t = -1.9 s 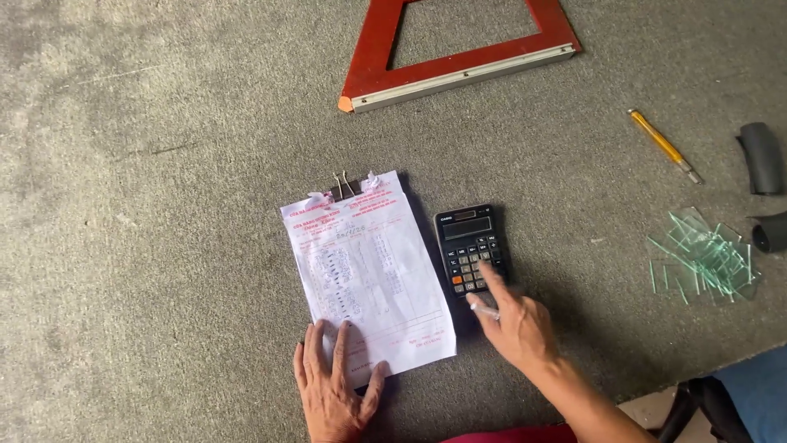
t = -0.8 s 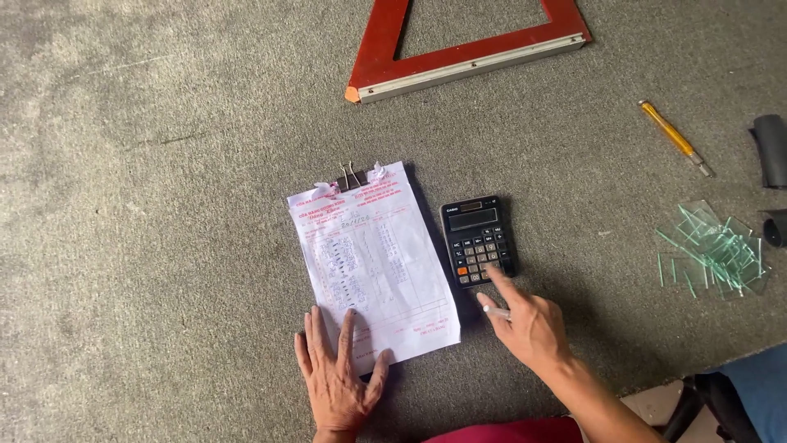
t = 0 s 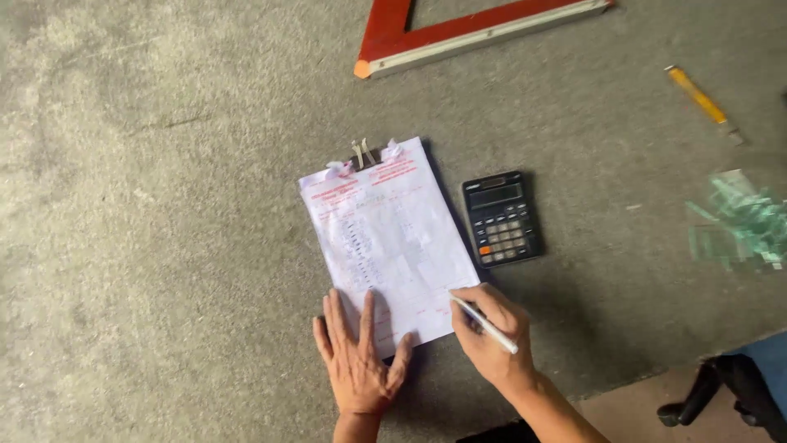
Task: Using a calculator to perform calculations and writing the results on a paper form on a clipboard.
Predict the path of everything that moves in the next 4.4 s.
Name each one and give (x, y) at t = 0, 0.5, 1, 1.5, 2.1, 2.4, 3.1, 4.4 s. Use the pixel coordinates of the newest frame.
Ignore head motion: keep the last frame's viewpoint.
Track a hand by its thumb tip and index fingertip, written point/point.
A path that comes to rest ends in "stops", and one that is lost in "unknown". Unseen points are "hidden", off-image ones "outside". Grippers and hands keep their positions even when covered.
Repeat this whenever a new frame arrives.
white pen: (484, 324) (459, 300) (457, 301) (458, 301) (461, 300) (483, 305) (525, 306) (499, 274)
left hand: (411, 337)/(369, 291) (410, 335)/(372, 290) (411, 335)/(369, 290) (411, 334)/(369, 290) (410, 334)/(357, 292) (410, 333)/(347, 295) (393, 324)/(337, 295) (407, 327)/(353, 291)
right hand: (453, 303)/(454, 300) (432, 277)/(434, 274) (432, 276)/(434, 274) (433, 276)/(434, 274) (438, 275)/(439, 275) (447, 284)/(449, 283) (520, 306)/(516, 274) (490, 273)/(501, 225)

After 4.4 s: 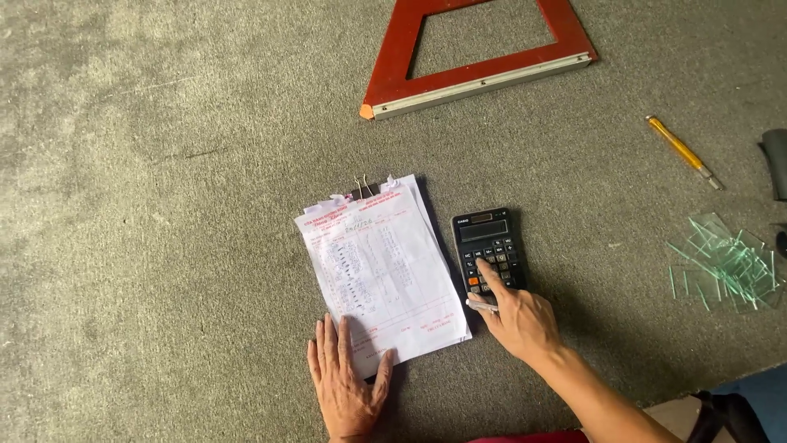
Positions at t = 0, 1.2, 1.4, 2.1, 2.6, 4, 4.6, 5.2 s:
white pen: (482, 305) (508, 322) (500, 311) (517, 304) (520, 300) (522, 303) (509, 300) (510, 299)
right hand: (474, 303)/(485, 258) (506, 318)/(511, 274) (492, 308)/(502, 263) (506, 298)/(517, 261) (512, 298)/(524, 257) (512, 300)/(530, 259) (502, 299)/(513, 254) (503, 296)/(517, 254)

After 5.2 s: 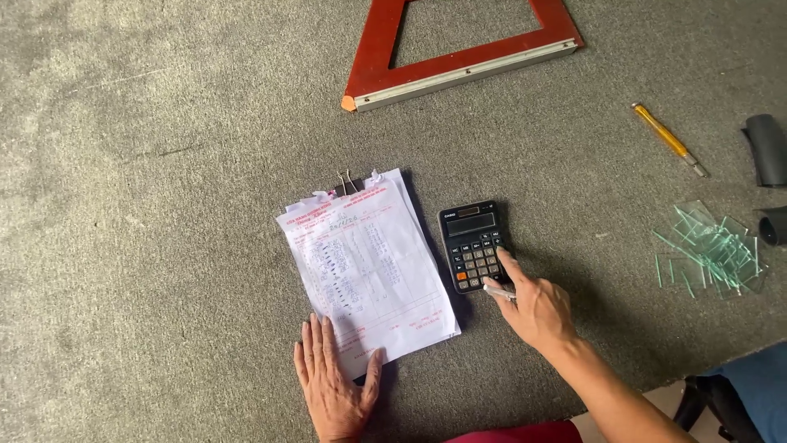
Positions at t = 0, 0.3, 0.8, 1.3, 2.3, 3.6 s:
white pen: (499, 292) (489, 317) (522, 330) (448, 349) (441, 324) (445, 337)
left hand: (381, 355)/(323, 320) (380, 354)/(324, 320) (378, 354)/(333, 315) (356, 338)/(303, 291) (371, 333)/(321, 281) (372, 343)/(326, 286)
right hand: (491, 289)/(505, 247) (489, 317)/(487, 269) (514, 307)/(495, 292) (414, 332)/(416, 325) (410, 302)/(411, 299) (419, 309)/(421, 308)

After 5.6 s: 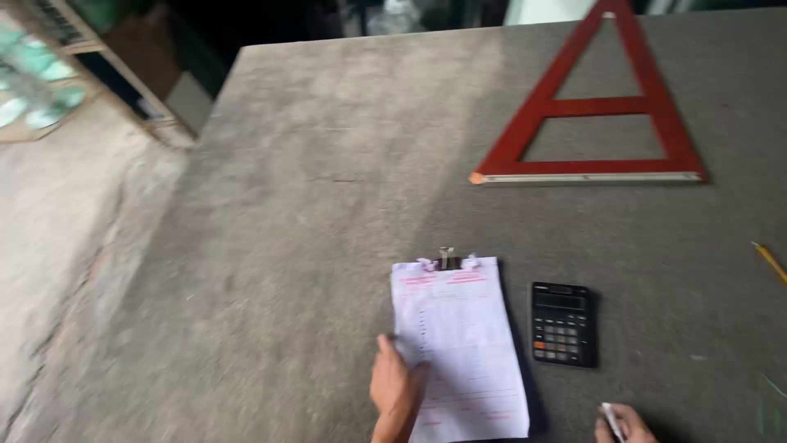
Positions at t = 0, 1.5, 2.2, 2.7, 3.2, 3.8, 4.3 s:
white pen: (612, 422) (536, 337) (533, 332) (555, 333) (535, 336) (552, 321) (555, 336)
clipboard with paper forms: (459, 348) (420, 312) stops
left hand: (428, 364)/(395, 344) (456, 322)/(413, 284) (456, 322)/(416, 284) (455, 320)/(420, 281) stops
right hand: (598, 418)/(602, 406) (526, 328)/(539, 284) (524, 330)/(528, 287) (548, 329)/(553, 286) (536, 337)/(535, 285) (543, 315)/(555, 274) (548, 332)/(557, 289)

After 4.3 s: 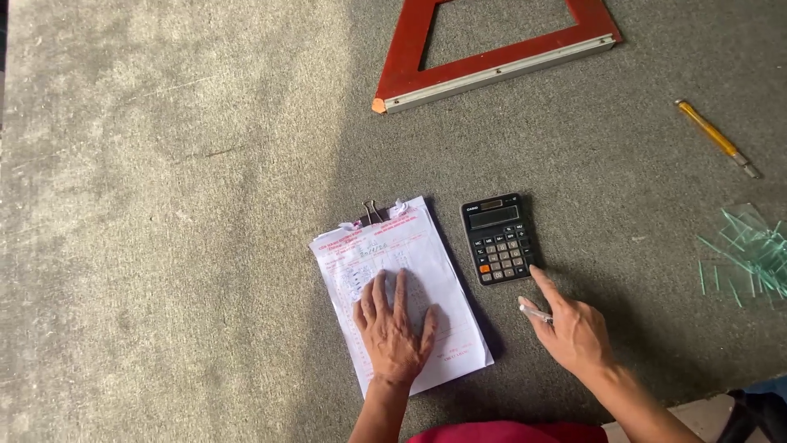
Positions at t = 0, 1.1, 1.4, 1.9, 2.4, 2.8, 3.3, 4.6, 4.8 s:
white pen: (535, 313) (520, 296) (506, 314) (536, 307) (522, 312) (515, 304) (511, 290) (509, 311) (517, 306)
right hand: (528, 309)/(536, 266) (514, 290)/(518, 248) (503, 316)/(500, 267) (527, 304)/(536, 262) (513, 310)/(519, 265) (509, 302)/(515, 254) (500, 287)/(510, 241) (505, 310)/(510, 262) (512, 305)/(523, 258)

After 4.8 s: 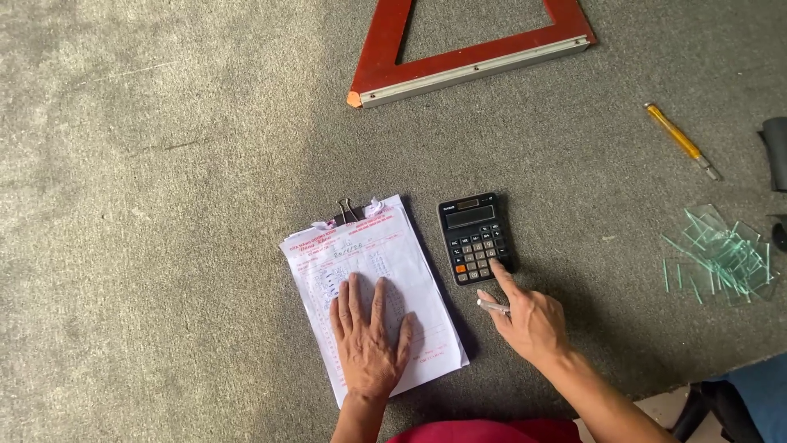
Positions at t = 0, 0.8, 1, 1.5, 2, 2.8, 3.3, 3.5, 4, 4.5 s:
white pen: (493, 305) (510, 313) (509, 312) (495, 307) (482, 312) (504, 308) (496, 304) (492, 316) (495, 317) (509, 306)
left hand: (411, 317)/(381, 278) (410, 317)/(385, 285) (409, 320)/(385, 284) (411, 321)/(383, 282) (412, 321)/(384, 283) (408, 323)/(385, 287) (410, 323)/(385, 286) (409, 323)/(385, 286) (406, 328)/(388, 295) (416, 334)/(390, 294)
right hand: (489, 304)/(499, 257) (503, 312)/(512, 265) (503, 310)/(512, 265) (490, 306)/(497, 259) (474, 312)/(478, 263) (493, 304)/(505, 262) (492, 305)/(497, 257) (479, 309)/(483, 267) (482, 310)/(492, 265) (503, 305)/(512, 260)

